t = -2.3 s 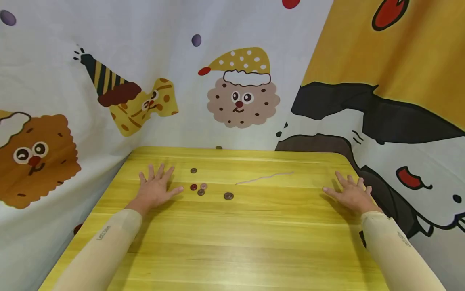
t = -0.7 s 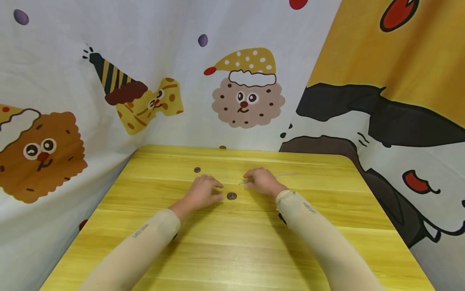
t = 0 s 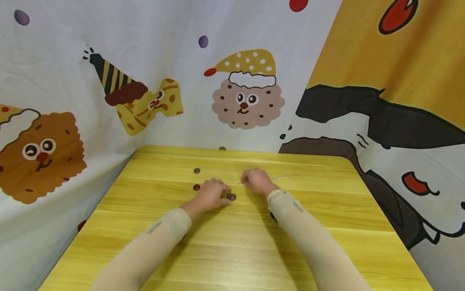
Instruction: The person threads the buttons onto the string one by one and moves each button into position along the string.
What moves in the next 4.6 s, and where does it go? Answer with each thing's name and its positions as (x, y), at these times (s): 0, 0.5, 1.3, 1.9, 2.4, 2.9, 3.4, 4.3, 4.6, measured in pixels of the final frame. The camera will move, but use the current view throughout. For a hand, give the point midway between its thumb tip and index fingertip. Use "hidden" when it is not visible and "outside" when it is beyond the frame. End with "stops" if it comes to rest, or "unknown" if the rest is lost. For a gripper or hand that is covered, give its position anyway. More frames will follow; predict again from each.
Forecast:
thin pink string: (275, 178) (274, 179) (278, 179) (282, 178) (284, 179) (282, 180) (284, 180) (252, 176) (252, 175)
brown button: (231, 196) (230, 195) (228, 193) (231, 179) (236, 176) (238, 174) (239, 170) (243, 172) (244, 172)
left hand: (233, 198) (233, 199) (232, 197) (234, 180) (240, 177) (242, 174) (240, 172) (243, 174) (244, 174)
right hand: (245, 184) (245, 184) (251, 187) (258, 180) (256, 178) (251, 179) stops

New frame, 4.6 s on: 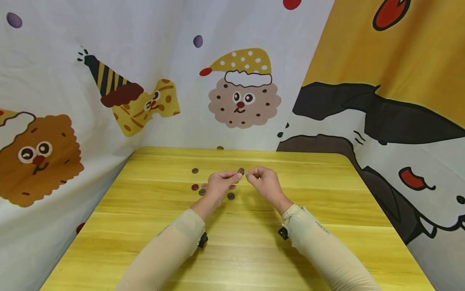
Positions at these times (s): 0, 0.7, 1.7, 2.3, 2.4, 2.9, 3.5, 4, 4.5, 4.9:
brown button: (241, 171) (241, 171) (241, 171) (243, 173) (243, 173) (245, 176) (245, 180) (245, 178) (246, 182) (246, 184)
right hand: (248, 176) (247, 178) (248, 176) (247, 178) (247, 178) (246, 177) (246, 180) (245, 178) (247, 181) (243, 185)

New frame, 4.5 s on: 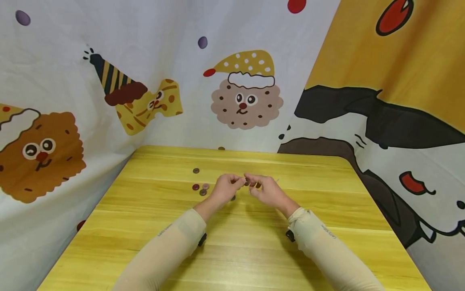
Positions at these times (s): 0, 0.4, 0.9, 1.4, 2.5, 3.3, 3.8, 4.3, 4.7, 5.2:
thin pink string: hidden hidden (245, 184) (260, 185) (269, 183) (267, 189) (266, 189) (266, 190) (250, 188) (246, 187)
brown button: (247, 183) (247, 184) (251, 184) (266, 184) (297, 178) (292, 188) stops
right hand: (248, 182) (245, 186) (249, 186) (265, 185) (296, 180) (292, 190) (293, 190) (277, 172) (245, 186) (248, 188)

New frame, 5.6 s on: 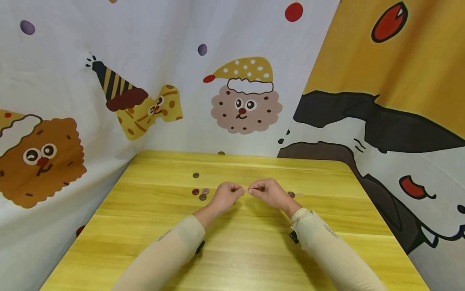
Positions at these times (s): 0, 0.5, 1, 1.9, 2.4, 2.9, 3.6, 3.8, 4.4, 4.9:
brown button: hidden (232, 201) (232, 201) (232, 201) (232, 200) (232, 200) (232, 200) (232, 200) (234, 188) (239, 181)
left hand: (246, 191) (234, 183) (229, 196) (235, 201) (234, 203) (234, 203) (234, 203) (234, 203) (236, 189) (238, 179)

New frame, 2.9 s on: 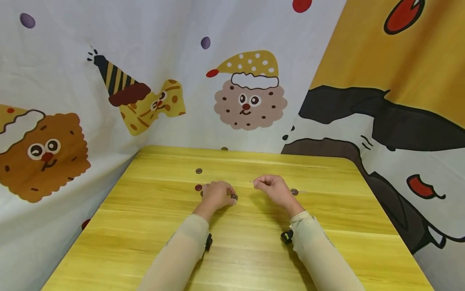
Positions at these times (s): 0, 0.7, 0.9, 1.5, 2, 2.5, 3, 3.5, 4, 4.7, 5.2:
brown button: (235, 197) (235, 197) (235, 197) (237, 185) (242, 178) (244, 176) (246, 177) (247, 177) (247, 176) (248, 178) (249, 179)
left hand: (237, 199) (237, 200) (237, 200) (239, 186) (241, 176) (243, 175) (245, 176) (247, 176) (246, 176) (248, 178) (249, 179)

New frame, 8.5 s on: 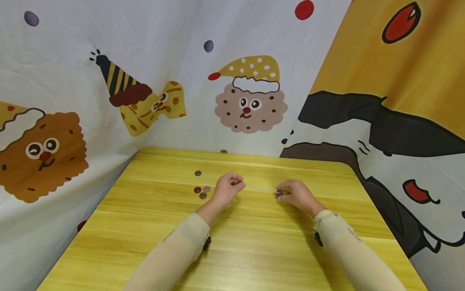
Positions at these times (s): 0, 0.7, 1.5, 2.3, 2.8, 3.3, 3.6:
thin pink string: (264, 189) (265, 190) (265, 193) (252, 189) (245, 187) stops
brown button: (280, 192) (289, 195) stops
right hand: (278, 194) (288, 197) (291, 197) (258, 183) (246, 188) stops

